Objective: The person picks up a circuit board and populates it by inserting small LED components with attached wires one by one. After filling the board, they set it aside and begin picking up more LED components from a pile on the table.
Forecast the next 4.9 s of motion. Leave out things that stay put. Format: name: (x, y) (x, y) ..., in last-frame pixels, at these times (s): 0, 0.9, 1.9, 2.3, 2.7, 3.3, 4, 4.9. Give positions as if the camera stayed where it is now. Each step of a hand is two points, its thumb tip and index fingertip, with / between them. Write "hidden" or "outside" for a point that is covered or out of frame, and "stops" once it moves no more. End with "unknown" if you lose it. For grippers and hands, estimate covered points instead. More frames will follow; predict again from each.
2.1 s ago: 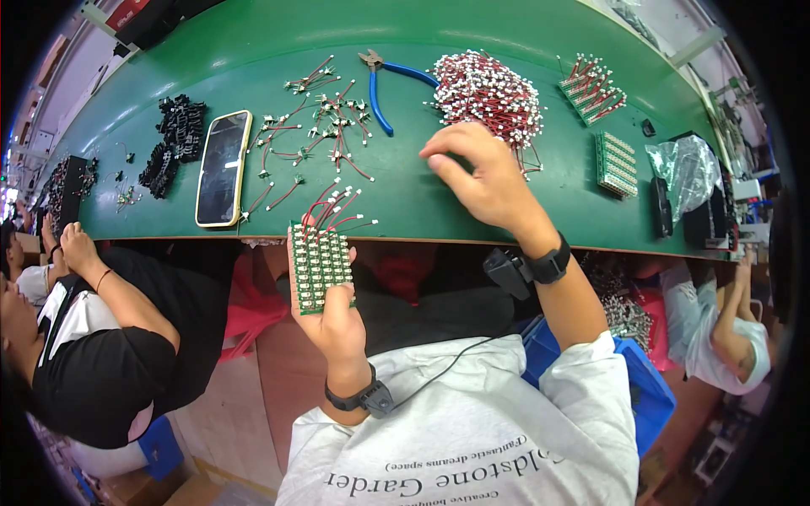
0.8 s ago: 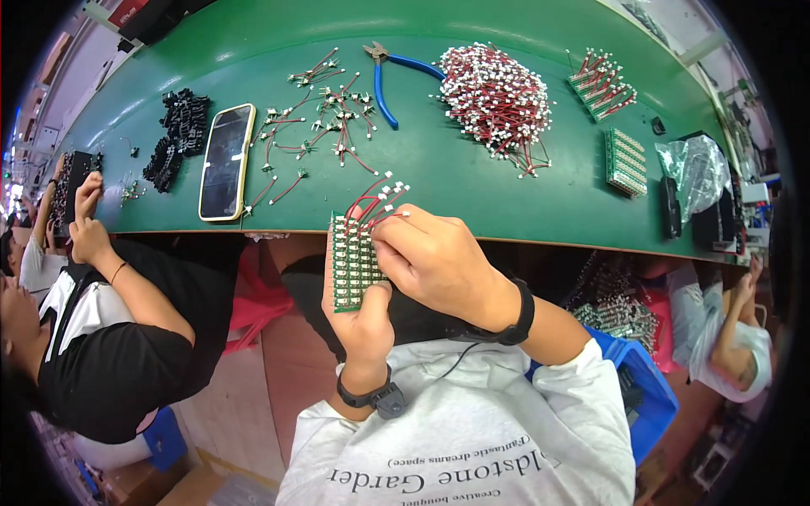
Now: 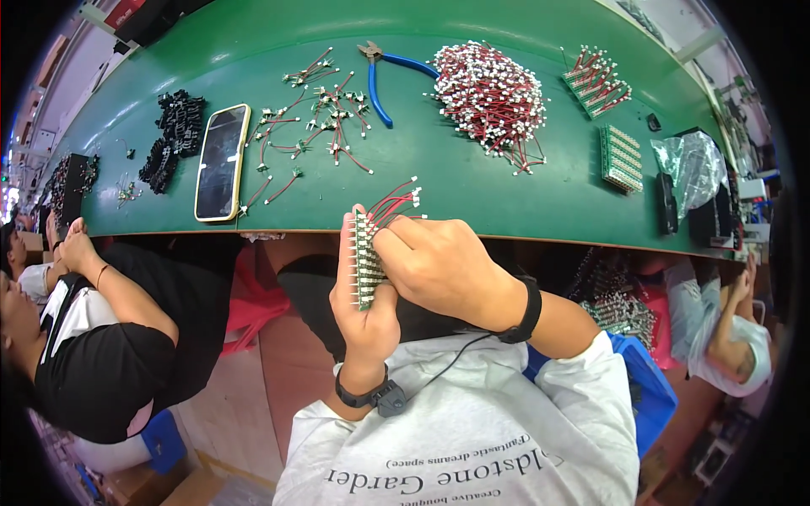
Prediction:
green circuit board: (364, 261) (349, 261) (358, 246) (368, 235) (373, 241) (375, 254) (340, 252) (350, 252)
red wire with white connectors: (404, 219) (388, 232) (400, 219) hidden hidden hidden hidden hidden
red wire with white connectors: hidden hidden (469, 123) (440, 194) (405, 227) (397, 235) hidden hidden
red wire with white connectors: hidden hidden hidden hidden (462, 164) (462, 164) (433, 165) (381, 230)
left hand: (379, 286)/(348, 223) (367, 288)/(349, 226) (377, 277)/(363, 215) (387, 261)/(349, 197) (398, 245)/(348, 197) (389, 258)/(349, 206) (356, 271)/(306, 209) (379, 261)/(343, 215)
right hand: (394, 260)/(398, 251) (496, 154)/(486, 141) (475, 128)/(468, 114) (445, 195)/(448, 182) (394, 239)/(394, 227) (397, 244)/(401, 240) (440, 162)/(440, 154) (373, 245)/(377, 232)

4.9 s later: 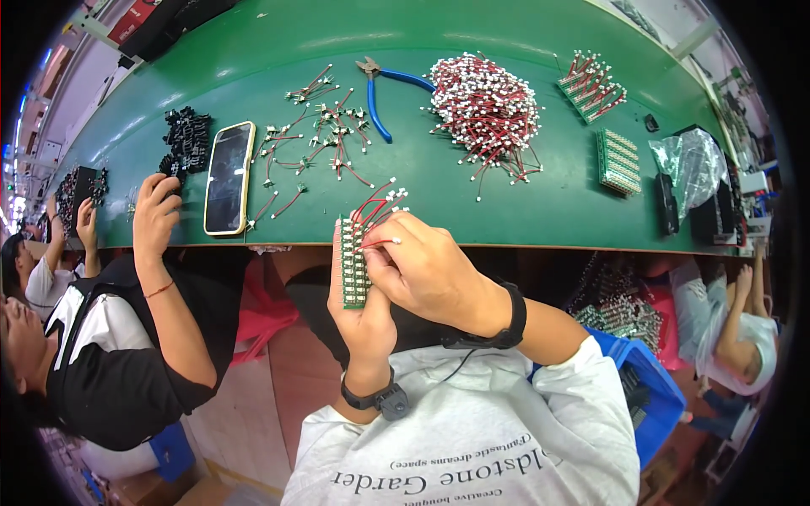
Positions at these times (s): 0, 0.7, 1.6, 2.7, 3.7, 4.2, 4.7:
green circuit board: (353, 263) (365, 263) (359, 266) (368, 268) (373, 274) (362, 263) (364, 260)
red wire with white connectors: (380, 243) (384, 262) hidden hidden hidden hidden hidden
red wire with white connectors: (481, 182) (481, 182) (474, 179) (394, 260) (403, 276) hidden hidden
red wire with white connectors: hidden hidden hidden (478, 168) (478, 168) (461, 179) (404, 253)
left hand: (381, 271)/(345, 228) (386, 275)/(353, 229) (374, 290)/(346, 231) (394, 286)/(379, 246) (388, 299)/(367, 232) (377, 291)/(364, 237) (390, 280)/(375, 242)
right hand: (374, 257)/(377, 244) (385, 257)/(387, 249) (484, 198)/(478, 191) (394, 264)/(395, 253) (410, 255)/(411, 248) (468, 175)/(473, 170) (404, 266)/(409, 260)

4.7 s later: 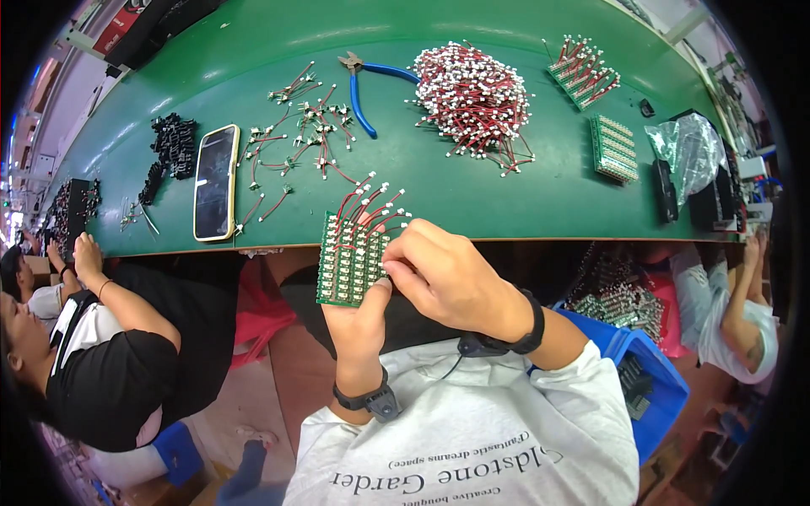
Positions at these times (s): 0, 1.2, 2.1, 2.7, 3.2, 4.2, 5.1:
red wire with white connectors: hidden hidden (504, 168) (484, 203) (377, 245) (377, 256) hidden
left hand: (380, 280)/(363, 242) (388, 270)/(344, 222) (357, 291)/(321, 232) (365, 280)/(321, 223) (379, 272)/(328, 227) (378, 282)/(340, 225) (364, 282)/(318, 226)
right hand: (392, 266)/(396, 260) (379, 269)/(378, 262) (510, 174)/(507, 167) (484, 184)/(471, 187) (381, 274)/(376, 262) (378, 254)/(377, 243) (441, 97)/(443, 92)

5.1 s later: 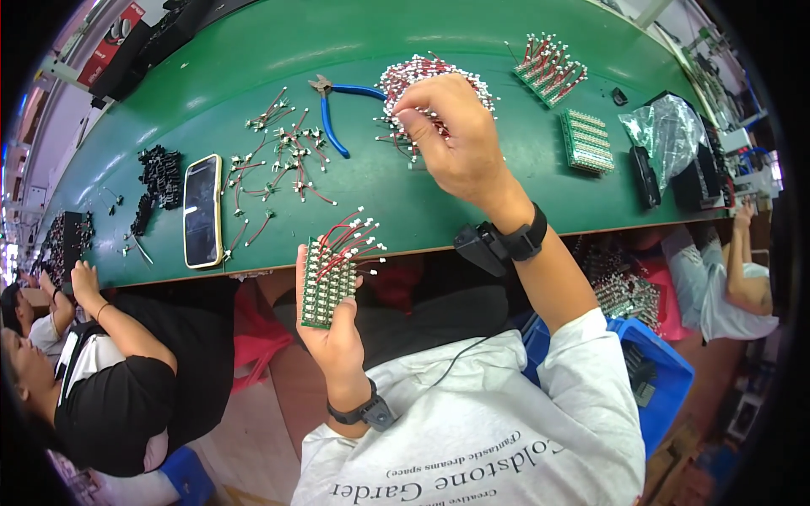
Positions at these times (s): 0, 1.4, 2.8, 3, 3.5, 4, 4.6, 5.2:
green circuit board: (327, 283) (332, 286) (327, 283) (327, 286) (329, 288) (334, 289) (320, 287) (304, 290)
red wire with white connectors: (400, 119) (356, 268) hidden hidden hidden hidden hidden hidden
red wire with white connectors: hidden (425, 176) (373, 266) (341, 273) (344, 280) (341, 283) (356, 273) hidden
red wire with white connectors: hidden (383, 141) (383, 141) (383, 141) (383, 141) (383, 141) (386, 145) (369, 215)
left hand: (349, 296)/(301, 246) (362, 291)/(331, 254) (354, 296)/(292, 249) (358, 288)/(294, 253) (363, 291)/(308, 259) (368, 293)/(317, 262) (338, 301)/(285, 259) (329, 299)/(268, 262)
right hand: (404, 112)/(405, 107) (359, 282)/(355, 275) (379, 272)/(376, 259) (345, 299)/(342, 290) (352, 303)/(352, 299) (356, 298)/(351, 290) (405, 170)/(397, 153) (373, 219)/(371, 210)

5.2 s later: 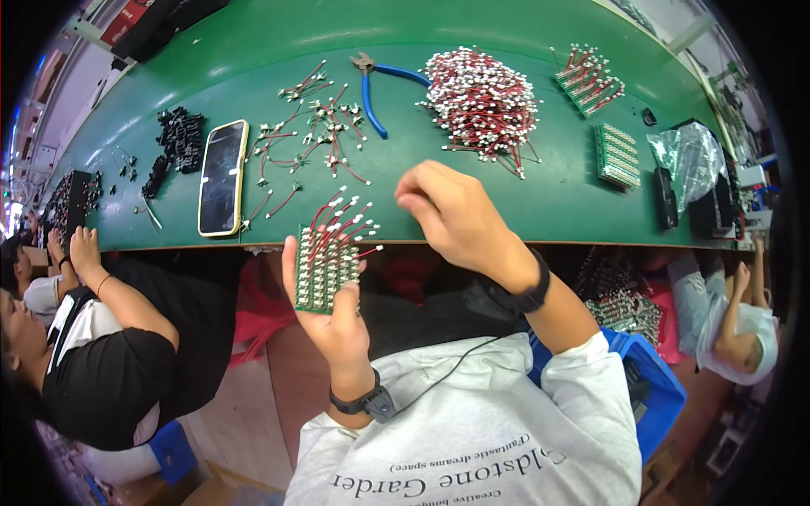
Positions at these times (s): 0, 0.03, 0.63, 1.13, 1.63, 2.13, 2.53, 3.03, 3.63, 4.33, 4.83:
green circuit board: (327, 269) (326, 269) (346, 269) (354, 267) (357, 267) (337, 267) (343, 266) (346, 268) (350, 268) (334, 269) (328, 269)
red wire with white connectors: (408, 199) (404, 218) (367, 252) (376, 255) (396, 264) hidden hidden hidden hidden hidden hidden
red wire with white connectors: hidden hidden hidden hidden (457, 148) (433, 140) (377, 276) (374, 258) (378, 250) hidden hidden
red wire with white connectors: hidden hidden hidden hidden hidden hidden hidden hidden hidden (426, 165) (421, 188)
left hand: (352, 281)/(291, 237) (353, 281)/(291, 237) (381, 273)/(323, 234) (381, 278)/(339, 235) (374, 278)/(357, 248) (359, 276)/(325, 237) (365, 278)/(329, 240) (382, 276)/(326, 233) (376, 291)/(333, 236) (358, 282)/(325, 243) (355, 286)/(320, 239)
right hand: (407, 204)/(407, 194) (404, 219)/(402, 211) (368, 274)/(365, 264) (383, 271)/(384, 264) (404, 227)/(404, 212) (439, 146)/(438, 137) (379, 289)/(385, 281) (379, 276)/(374, 267) (379, 270)/(376, 260) (447, 194)/(440, 184) (428, 182)/(430, 173)

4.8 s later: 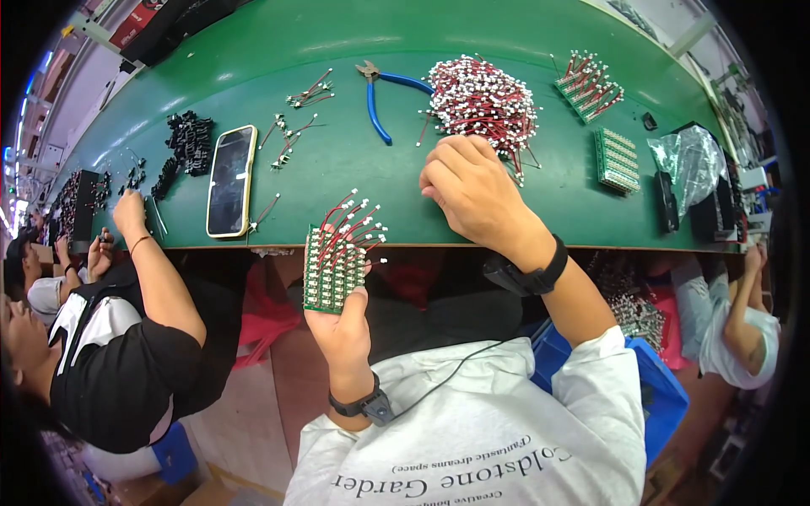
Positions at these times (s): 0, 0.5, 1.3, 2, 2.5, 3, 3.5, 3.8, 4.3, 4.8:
green circuit board: (334, 269) (345, 269) (361, 270) (335, 272) (347, 265) (329, 262) (330, 263) (334, 263) (337, 268) (339, 270)
red wire with white connectors: (425, 192) (362, 284) (371, 272) hidden hidden hidden hidden hidden hidden hidden
red wire with white connectors: hidden hidden hidden (471, 155) (426, 150) (410, 177) (399, 211) (376, 287) (367, 284) (368, 285)
left hand: (360, 286)/(327, 240) (379, 274)/(311, 235) (390, 282)/(346, 245) (357, 292)/(308, 240) (368, 284)/(325, 234) (350, 283)/(297, 236) (353, 281)/(298, 235) (356, 278)/(301, 234) (361, 278)/(315, 239) (370, 278)/(316, 240)
right hand: (432, 187)/(434, 178) (369, 296)/(366, 285) (384, 290)/(376, 278) (479, 163)/(480, 158) (436, 150)/(435, 146) (401, 183)/(393, 178) (394, 218)/(390, 218) (376, 290)/(379, 282) (356, 293)/(352, 288) (359, 291)/(355, 285)

